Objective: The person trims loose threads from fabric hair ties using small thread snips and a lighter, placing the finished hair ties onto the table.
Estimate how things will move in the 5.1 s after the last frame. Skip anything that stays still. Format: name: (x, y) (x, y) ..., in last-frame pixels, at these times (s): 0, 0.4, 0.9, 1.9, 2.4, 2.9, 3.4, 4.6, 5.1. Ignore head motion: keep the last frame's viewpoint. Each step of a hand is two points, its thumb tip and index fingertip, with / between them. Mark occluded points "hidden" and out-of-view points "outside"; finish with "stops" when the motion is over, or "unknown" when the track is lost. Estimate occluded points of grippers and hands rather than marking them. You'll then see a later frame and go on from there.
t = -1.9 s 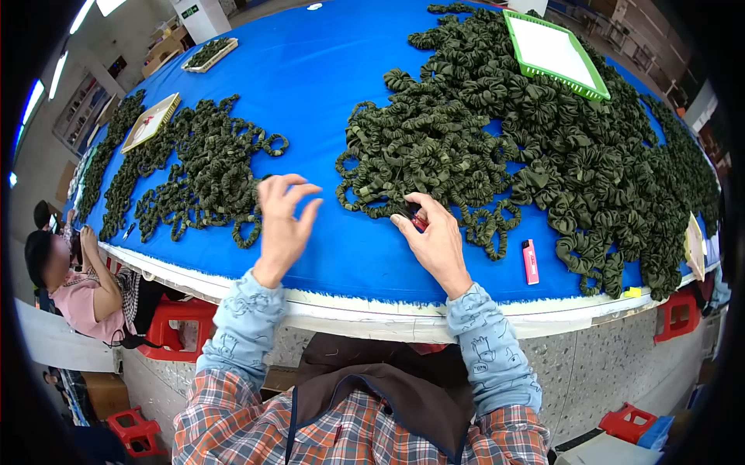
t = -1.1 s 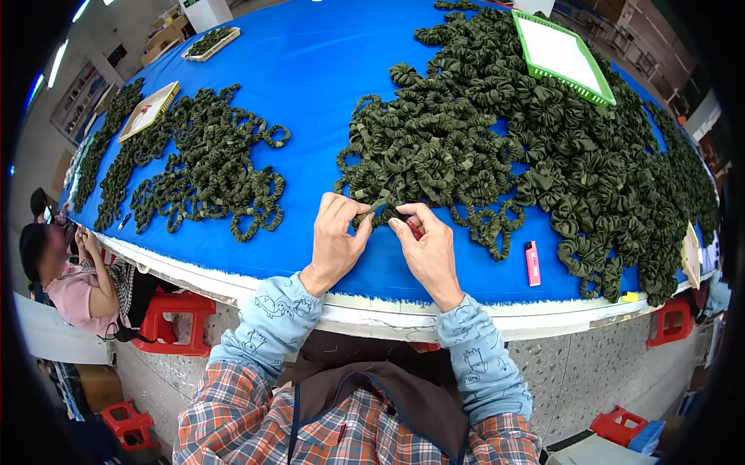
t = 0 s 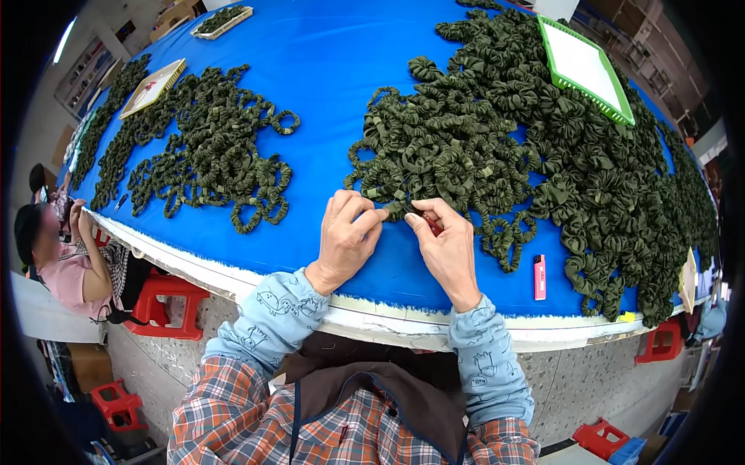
red thread snips: (428, 217) (421, 210) (437, 232) (413, 242) (412, 240) (408, 245) (407, 243) (427, 236) (424, 248)
dark green fabric hair tie: (393, 212) (392, 213) (390, 228) (381, 230) (379, 230) (373, 234) (375, 234) (394, 224) (387, 226)
left hand: (378, 218)/(383, 213) (381, 221)/(386, 217) (382, 215)/(384, 218) (372, 221)/(375, 223) (371, 220)/(374, 221) (375, 229)/(374, 225) (376, 229)/(376, 224) (375, 234)/(382, 228) (379, 241)/(385, 242)
right hand: (411, 222)/(414, 214) (412, 212)/(414, 210) (420, 227)/(418, 217) (395, 240)/(400, 230) (395, 240)/(399, 229) (392, 246)/(395, 232) (392, 244)/(396, 231) (412, 239)/(413, 231) (404, 248)/(401, 239)

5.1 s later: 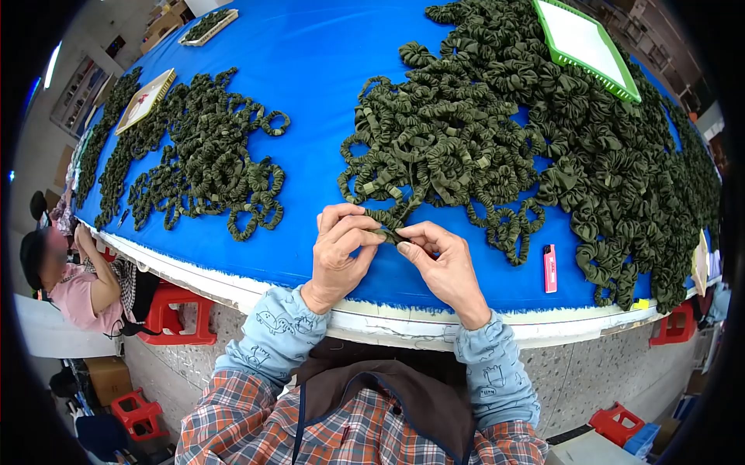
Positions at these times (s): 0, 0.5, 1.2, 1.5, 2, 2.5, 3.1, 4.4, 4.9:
red thread snips: (424, 246) (429, 242) (437, 236) (440, 233) (539, 253) (507, 287) (500, 315) (514, 328) (512, 338)
dark green fabric hair tie: (383, 226) (383, 226) (384, 226) (321, 198) hidden hidden hidden hidden hidden
dark green fabric hair tie: hidden hidden hidden hidden (520, 247) (483, 269) (472, 285) (489, 333) (486, 334)
left hand: (376, 242)/(381, 243) (377, 243)/(382, 244) (379, 243)/(384, 245) (309, 212)/(309, 211) (457, 266)/(467, 256) (472, 268)/(472, 268) (465, 306)/(469, 288) (486, 330)/(494, 325) (477, 316)/(482, 324)
right hand: (402, 248)/(398, 239) (404, 242)/(399, 236) (406, 243)/(402, 236) (434, 239)/(431, 230) (538, 258)/(541, 248) (496, 289)/(503, 271) (485, 315)/(493, 296) (497, 327)/(494, 325) (500, 334)/(513, 323)

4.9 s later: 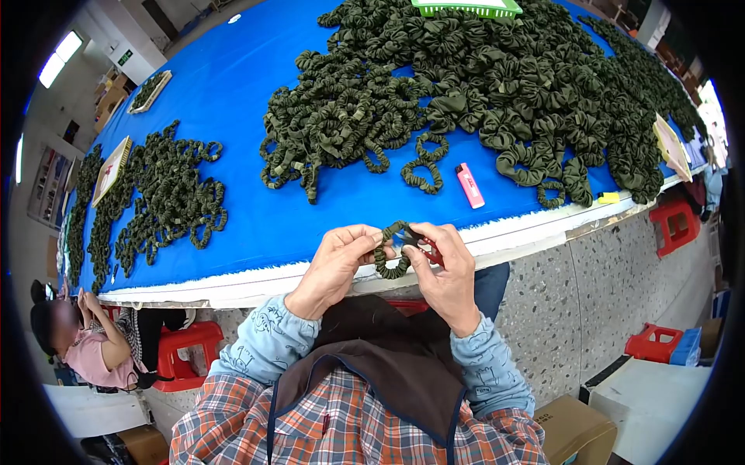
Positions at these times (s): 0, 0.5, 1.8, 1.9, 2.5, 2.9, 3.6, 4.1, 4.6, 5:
red thread snips: (424, 246) (420, 254) (433, 258) (427, 260) (468, 224) (399, 231) (436, 243) (448, 248) (454, 260) (444, 260)
dark green fabric hair tie: (395, 250) (396, 255) (398, 240) (399, 238) (308, 233) (227, 210) stops
dark green fabric hair tie: (421, 177) (421, 177) (421, 177) (421, 177) (421, 177) (374, 215) (395, 256) (394, 255) (399, 263) (399, 264)
left hand: (378, 235)/(388, 242) (386, 239)/(395, 248) (376, 228)/(386, 224) (379, 228)/(385, 219) (289, 226)/(290, 202) (335, 215)/(343, 194) (402, 234)/(408, 232) (394, 238)/(400, 235) (405, 251)/(411, 247) (401, 244)/(406, 245)
right hand: (410, 246)/(414, 230) (409, 254)/(406, 238) (413, 262)/(415, 239) (407, 261)/(409, 239) (450, 219)/(451, 213) (402, 226)/(389, 213) (413, 249)/(412, 241) (433, 247)/(434, 237) (428, 255)/(425, 244) (436, 262)/(434, 244)

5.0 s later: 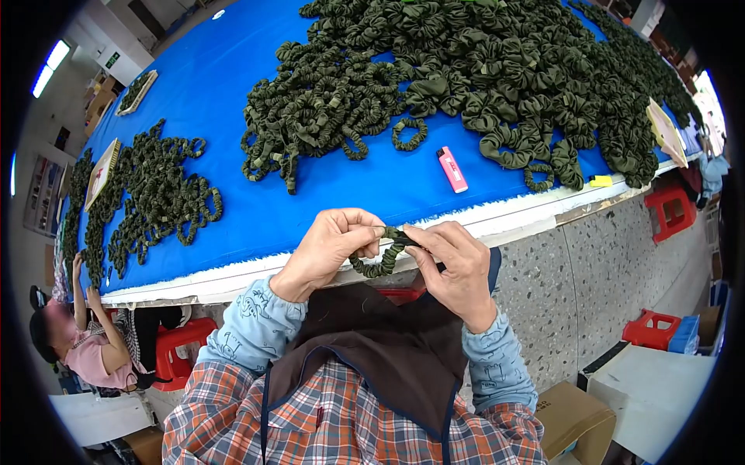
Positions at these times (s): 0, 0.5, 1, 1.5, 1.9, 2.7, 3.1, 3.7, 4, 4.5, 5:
red thread snips: (421, 246) (427, 244) (428, 240) (425, 250) (428, 236) (430, 231) (415, 225) (342, 190) (307, 186) (330, 132) (318, 166)
dark green fabric hair tie: (377, 252) (380, 253) (381, 250) (371, 243) (374, 246) (368, 235) (326, 224) (239, 219) (211, 222) hidden hidden
left hand: (377, 231)/(383, 232) (381, 232)/(387, 235) (381, 226)/(387, 230) (369, 218)/(375, 222) (372, 221)/(379, 223) (366, 227)/(372, 221) (337, 250)/(333, 230) (237, 231)/(227, 213) (219, 227)/(219, 206) (195, 188)/(185, 173) (218, 165)/(214, 149)
right hand: (414, 249)/(410, 231) (418, 245)/(415, 228) (415, 252)/(414, 241) (409, 253)/(410, 236) (416, 249)/(421, 230) (400, 241)/(399, 227) (366, 234)/(362, 208) (270, 213)/(267, 191) (237, 211)/(234, 199) (276, 139)/(267, 127) (264, 163)/(251, 152)

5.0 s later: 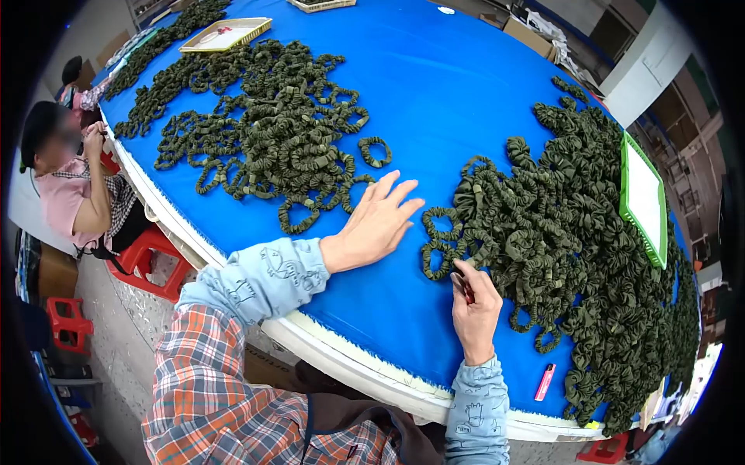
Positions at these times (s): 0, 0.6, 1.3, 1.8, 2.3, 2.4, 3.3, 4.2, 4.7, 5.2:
red thread snips: (463, 286) (462, 300) (492, 326) (465, 333) (472, 337) stops
pink lighter: (544, 382) (544, 382) (544, 382) (544, 382) (544, 382) (544, 382) (441, 404) (427, 417) (416, 405) (462, 397)
dark green fabric hair tie: (374, 151) (399, 172) (405, 341) (405, 336) (409, 338) (409, 332) (423, 343) (410, 355) (406, 354) (404, 344)
left hand: (406, 223)/(419, 204) (392, 193)/(389, 186) (400, 361)/(398, 354) (401, 362)/(400, 349) (410, 368)/(401, 349) (409, 363)/(402, 345) (417, 373)/(416, 364) (405, 386)/(404, 377) (398, 378)/(404, 376) (397, 377)/(397, 361)
right hand: (461, 284)/(462, 265) (449, 303)/(461, 281) (457, 354)/(458, 339) (459, 350)/(469, 340) (439, 347)/(440, 348) (470, 354)/(471, 353) (456, 385)/(436, 384) (440, 386)/(412, 402) (428, 374)/(404, 388) (466, 390)/(457, 386)

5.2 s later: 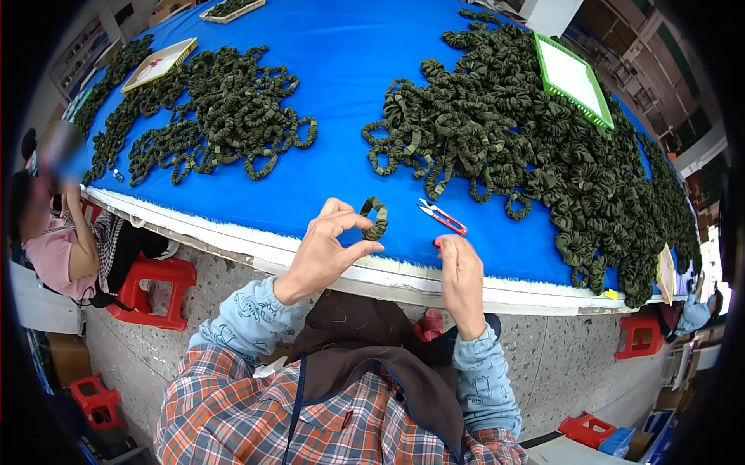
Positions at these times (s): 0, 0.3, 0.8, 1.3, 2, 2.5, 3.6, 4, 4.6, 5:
red thread snips: (443, 217) (443, 217) (443, 217) (443, 217) (443, 217) (427, 212) (418, 248) (371, 259) (400, 232) (392, 250)
pink lighter: (440, 243) (494, 265) (487, 268) stops
dark green fabric hair tie: (372, 219) (284, 147) hidden hidden hidden hidden hidden hidden hidden hidden
dark green fabric hair tie: (517, 206) (517, 206) (480, 217) (467, 233) (439, 225) (367, 212) (364, 247) (350, 253) (351, 236) (354, 237)
left hand: (376, 247)/(369, 231) (294, 169)/(289, 155) (372, 230)/(374, 214) (403, 248)/(407, 243) (412, 236)/(414, 226) (356, 214)/(361, 213) (350, 245)/(357, 225) (343, 244)/(351, 225) (339, 244)/(341, 221) (342, 250)/(339, 228)
right hand: (445, 243)/(438, 248) (499, 252)/(504, 239) (479, 215)/(481, 209) (501, 225)/(503, 226) (454, 228)/(456, 225) (432, 214)/(434, 201) (387, 251)/(376, 233) (366, 242)/(360, 238) (384, 237)/(388, 226) (372, 247)/(374, 231)

